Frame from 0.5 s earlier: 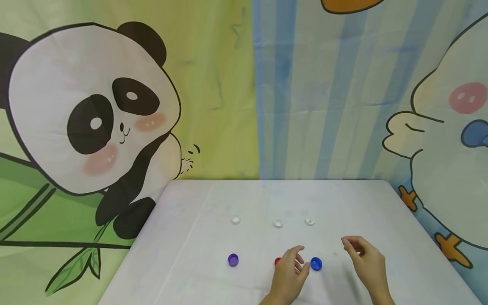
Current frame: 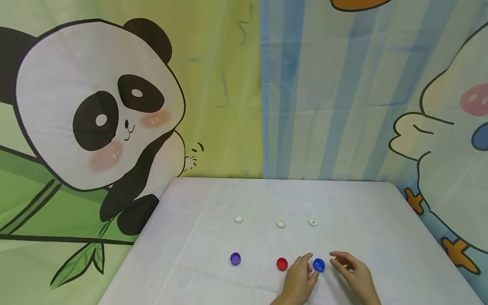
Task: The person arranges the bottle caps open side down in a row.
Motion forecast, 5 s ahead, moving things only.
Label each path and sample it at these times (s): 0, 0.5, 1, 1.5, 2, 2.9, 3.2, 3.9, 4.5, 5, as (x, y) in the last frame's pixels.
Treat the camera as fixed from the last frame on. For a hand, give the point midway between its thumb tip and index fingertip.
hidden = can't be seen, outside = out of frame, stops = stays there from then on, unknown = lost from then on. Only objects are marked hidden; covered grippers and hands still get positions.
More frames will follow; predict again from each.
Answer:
blue bottle cap: (319, 265) (319, 265) (319, 265) (320, 265) (319, 261) (316, 244) (312, 242) (309, 244) stops
left hand: (314, 264) (315, 263) (317, 265) (318, 267) (318, 263) (312, 246) (308, 244) (305, 245) (303, 243) (303, 248)
right hand: (331, 258) (325, 265) (323, 268) (323, 269) (323, 264) (319, 247) (314, 246) (312, 248) stops

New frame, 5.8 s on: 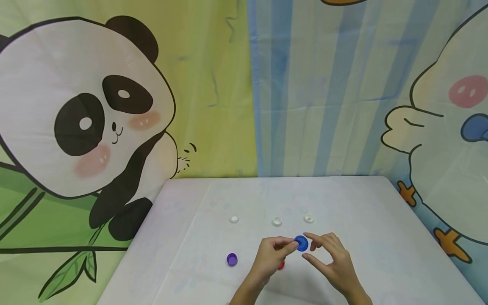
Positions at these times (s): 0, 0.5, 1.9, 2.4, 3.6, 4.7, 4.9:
blue bottle cap: (301, 243) (299, 240) (305, 249) (304, 246) (307, 246) (318, 261) (318, 262)
left hand: (297, 245) (294, 241) (301, 250) (300, 249) (304, 249) (316, 262) (316, 264)
right hand: (304, 247) (305, 252) (307, 248) (305, 247) (308, 249) (318, 264) (319, 265)

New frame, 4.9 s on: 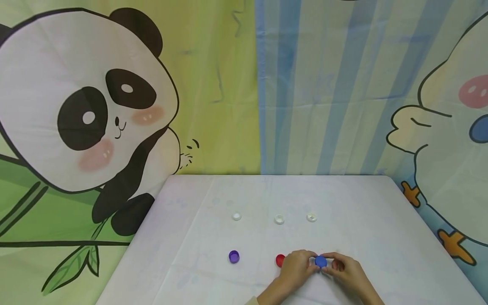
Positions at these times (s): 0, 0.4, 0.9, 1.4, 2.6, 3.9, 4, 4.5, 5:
red bottle cap: (281, 260) (281, 260) (281, 260) (281, 260) (281, 260) (285, 251) (286, 249) (289, 246) (288, 245)
left hand: (318, 263) (318, 263) (317, 262) (295, 247) (276, 261) (280, 253) (281, 251) (284, 248) (282, 241)
right hand: (321, 265) (321, 266) (324, 264) (321, 253) (282, 263) (286, 254) (287, 252) (290, 249) (291, 249)

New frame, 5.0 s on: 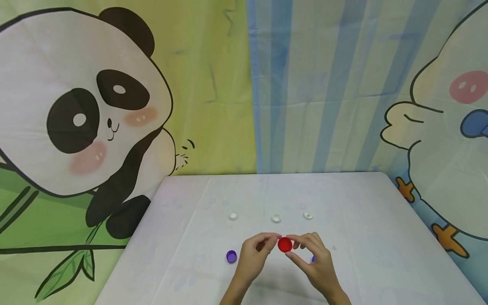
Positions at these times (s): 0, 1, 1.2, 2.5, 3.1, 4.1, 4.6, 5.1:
red bottle cap: (284, 244) (284, 246) (284, 245) (287, 252) (286, 249) (279, 245) (276, 250) (276, 255)
left hand: (278, 239) (280, 248) (280, 248) (283, 255) (282, 253) (275, 248) (273, 253) (273, 258)
right hand: (287, 247) (286, 248) (286, 248) (288, 253) (287, 251) (281, 248) (277, 254) (276, 258)

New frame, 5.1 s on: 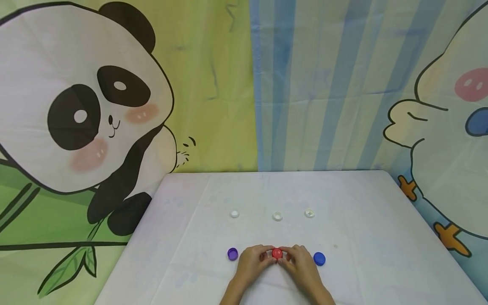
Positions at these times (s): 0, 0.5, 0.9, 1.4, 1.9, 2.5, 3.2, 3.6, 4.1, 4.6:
purple bottle cap: (233, 254) (233, 254) (233, 254) (233, 254) (233, 254) (233, 254) (233, 254) (233, 255) (234, 255) (248, 245)
left hand: (274, 256) (274, 257) (273, 257) (264, 250) (227, 240) (222, 252) (226, 257) (227, 258) (229, 258) (242, 247)
right hand: (277, 256) (277, 258) (277, 257) (276, 252) (259, 244) (235, 250) (234, 255) (233, 256) (233, 257) (248, 247)

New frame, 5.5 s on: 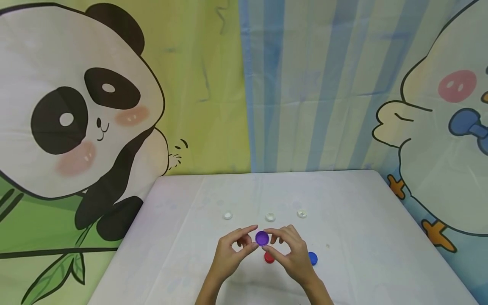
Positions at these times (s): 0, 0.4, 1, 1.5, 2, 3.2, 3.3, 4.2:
left hand: (255, 238) (258, 240) (259, 241) (258, 238) (263, 243) (263, 244) (262, 243) (252, 240)

